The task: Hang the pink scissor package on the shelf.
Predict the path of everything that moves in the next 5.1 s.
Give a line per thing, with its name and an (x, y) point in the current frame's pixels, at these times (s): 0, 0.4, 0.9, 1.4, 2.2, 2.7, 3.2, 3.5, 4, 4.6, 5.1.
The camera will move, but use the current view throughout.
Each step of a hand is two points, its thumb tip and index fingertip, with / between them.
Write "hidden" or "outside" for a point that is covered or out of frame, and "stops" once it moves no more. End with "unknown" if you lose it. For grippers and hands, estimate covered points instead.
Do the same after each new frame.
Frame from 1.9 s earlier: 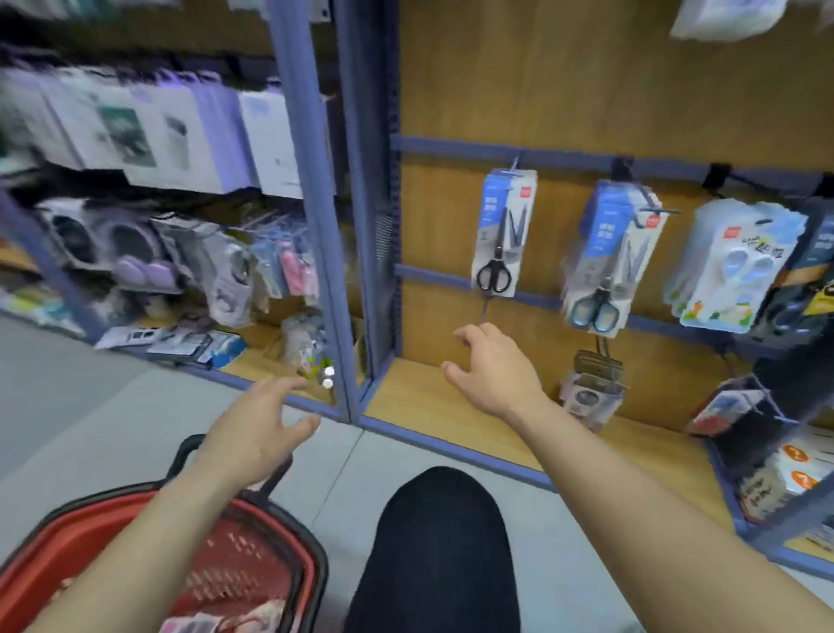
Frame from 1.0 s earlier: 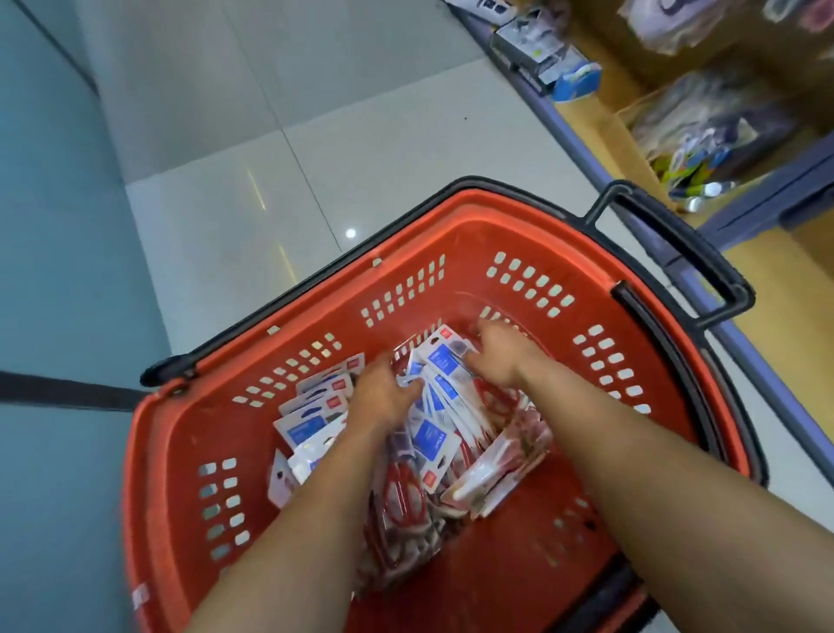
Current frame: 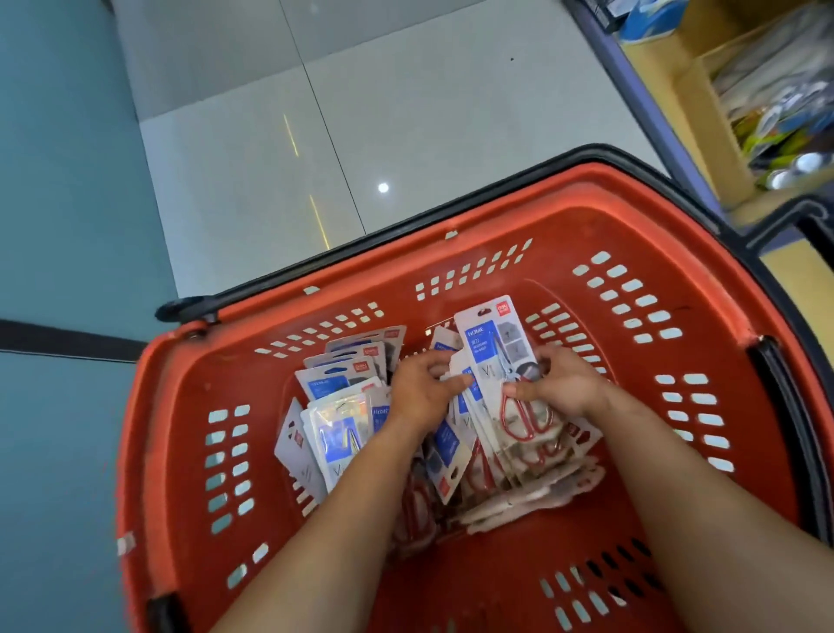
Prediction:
red-handled scissors package: (506, 368) (555, 374) (543, 408) (511, 423) (546, 510) hidden hidden hidden outside outside outside
left hand: (468, 378)/(464, 363) (466, 356)/(452, 333) (449, 369)/(447, 333) (476, 398)/(466, 369) (480, 401)/(458, 364) outside/(804, 276) unknown
right hand: (506, 395)/(509, 374) (545, 398)/(533, 363) (540, 418)/(533, 401) (516, 418)/(538, 370) (551, 450)/(544, 390) outside unknown

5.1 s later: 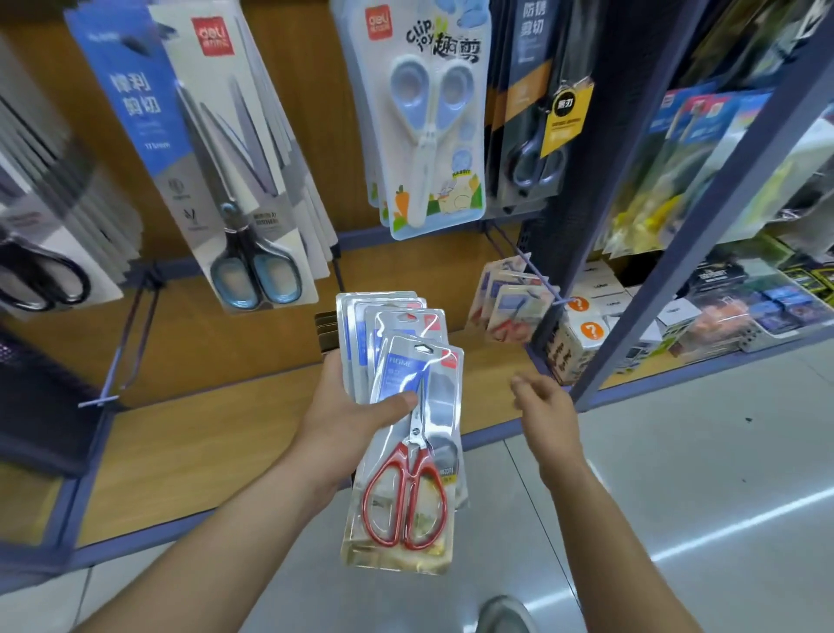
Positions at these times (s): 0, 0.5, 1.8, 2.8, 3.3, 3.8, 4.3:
red-handled scissors package: (409, 454) (420, 414) (531, 356) (519, 293) hidden hidden hidden
red-handled scissors package: (404, 325) hidden (415, 407) (461, 384) (523, 370) (534, 358) (515, 338)
left hand: (415, 397)/(382, 353) (420, 375)/(383, 351) (423, 385)/(393, 350) (426, 381)/(402, 344) (418, 371)/(395, 340) stops
right hand: (512, 377)/(513, 378) (432, 458)/(446, 429) (543, 371)/(541, 372) (467, 402)/(470, 398) (531, 378)/(536, 366) (545, 366)/(544, 366) (518, 350)/(529, 349)

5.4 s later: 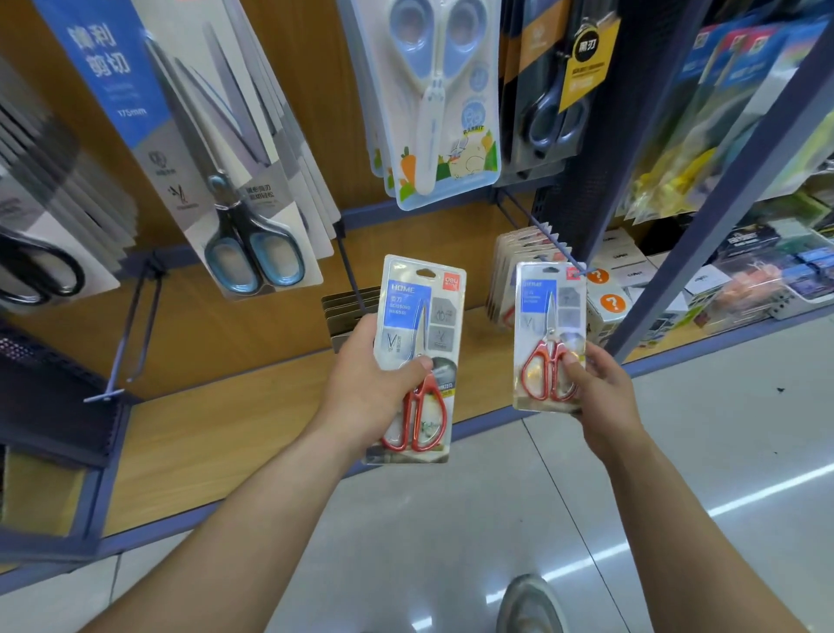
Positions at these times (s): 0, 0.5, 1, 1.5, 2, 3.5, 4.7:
red-handled scissors package: (550, 337) (538, 316) (537, 279) (537, 279) hidden hidden hidden
red-handled scissors package: (417, 359) (420, 360) (438, 356) (543, 353) (544, 320) hidden hidden
left hand: (430, 351)/(411, 321) (435, 351)/(412, 321) (444, 353)/(431, 330) (448, 362)/(451, 341) (452, 364)/(455, 344) unknown
right hand: (564, 354)/(560, 341) (554, 325)/(549, 325) (487, 366)/(479, 366) (557, 368)/(557, 352) (561, 324)/(554, 313) unknown

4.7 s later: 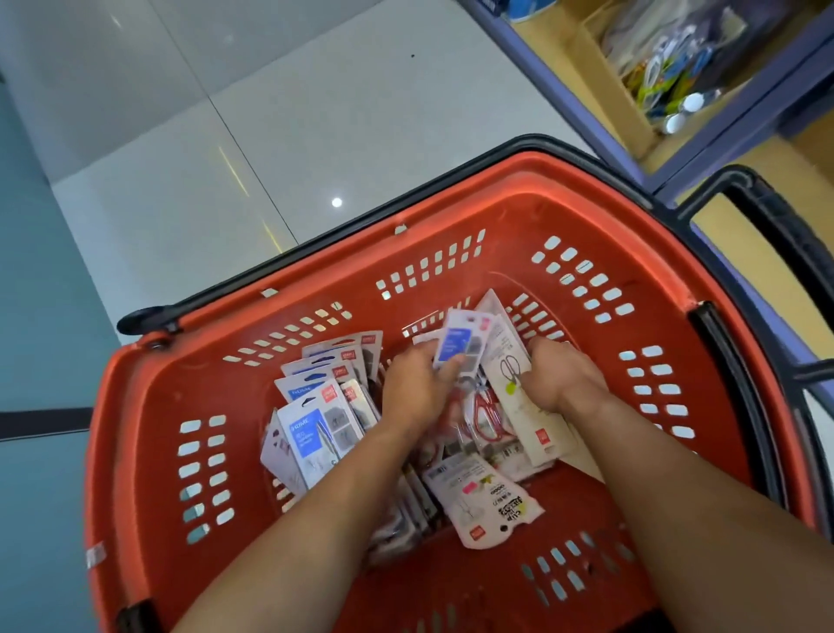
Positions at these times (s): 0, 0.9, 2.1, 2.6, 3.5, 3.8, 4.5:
red-handled scissors package: hidden hidden (473, 496) (463, 575) (597, 516) (774, 486) outside
red-handled scissors package: hidden hidden (518, 401) (518, 399) (465, 357) (488, 403) (696, 419)
bunch of scissors packages: (467, 372) (477, 381) (464, 378) (432, 362) hidden hidden hidden
left hand: (462, 353)/(460, 362) (497, 389)/(473, 365) (488, 402)/(480, 379) (467, 389)/(465, 363) (457, 364)/(443, 325) (490, 398)/(480, 345) (783, 437)/(760, 358)
right hand: (522, 372)/(524, 360) (532, 382)/(526, 365) (513, 387)/(518, 376) (500, 406)/(499, 376) (726, 402)/(714, 403) outside outside

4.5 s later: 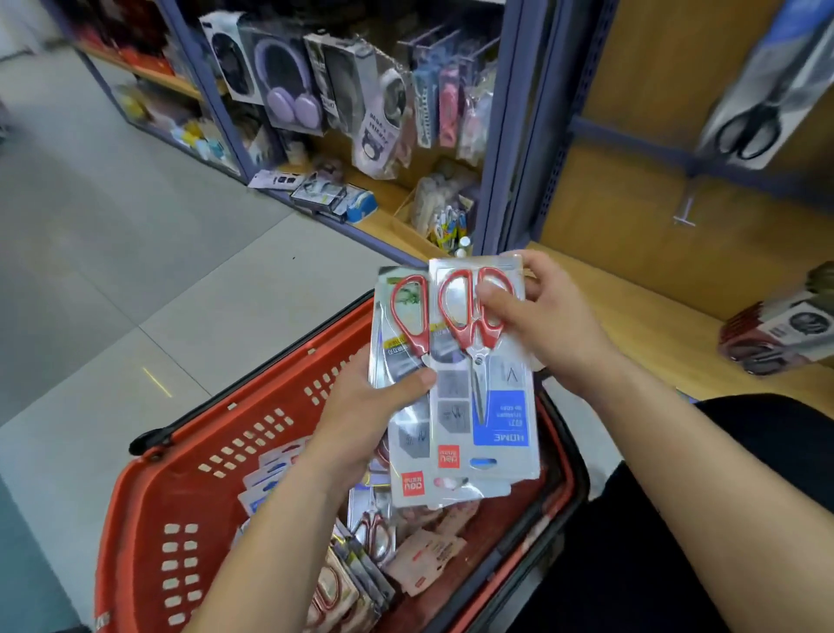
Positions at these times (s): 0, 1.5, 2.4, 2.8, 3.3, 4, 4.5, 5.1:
red-handled scissors package: (482, 368) outside outside outside outside stops
red-handled scissors package: (407, 385) outside outside outside outside outside outside outside
left hand: (432, 377)/(423, 352) outside outside outside outside outside outside outside
right hand: (480, 283)/(494, 273) outside outside outside outside outside outside outside

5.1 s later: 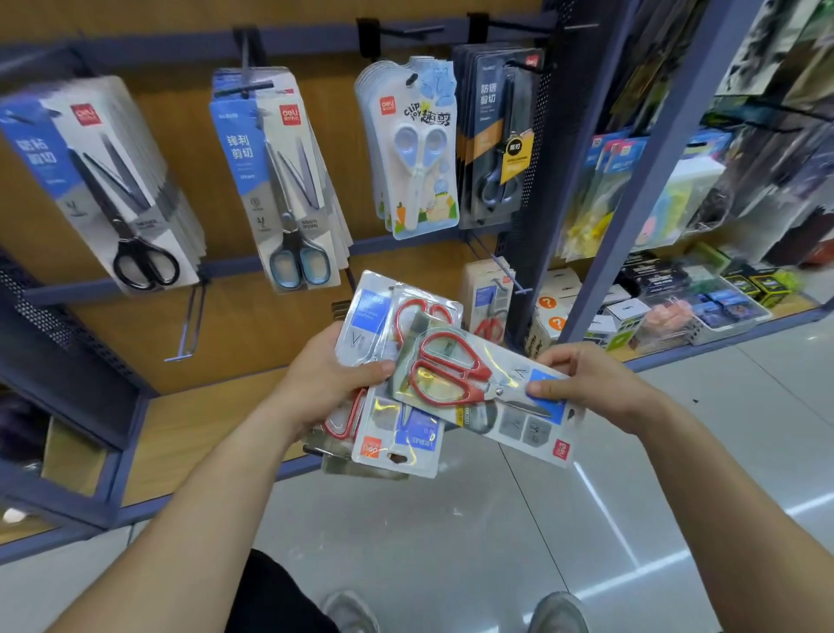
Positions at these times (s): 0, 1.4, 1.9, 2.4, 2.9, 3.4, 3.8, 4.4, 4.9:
red-handled scissors package: (489, 389) (445, 429) (432, 381) (434, 360) (273, 432) (210, 412) (205, 409) (199, 364) (149, 334)
red-handled scissors package: (407, 392) (436, 336) (386, 320) (335, 343) outside (58, 451) (91, 448) (124, 449) (141, 432)
bunch of scissors packages: (362, 359) (397, 370) (356, 354) (289, 371) outside outside (30, 491) (67, 491) (111, 491)
left hand: (396, 364)/(382, 338) (432, 398)/(417, 356) (401, 349)/(381, 325) (328, 345)/(300, 322) outside (25, 451)/(1, 447) (62, 451)/(43, 444) (96, 453)/(80, 441) (121, 444)/(107, 433)
right hand: (522, 392)/(530, 386) (436, 356)/(469, 324) (421, 418)/(445, 383) (435, 388)/(447, 354) (306, 441)/(316, 413) (248, 429)/(253, 412) (248, 432)/(251, 414) (222, 366)/(248, 347) (191, 451)/(182, 425)

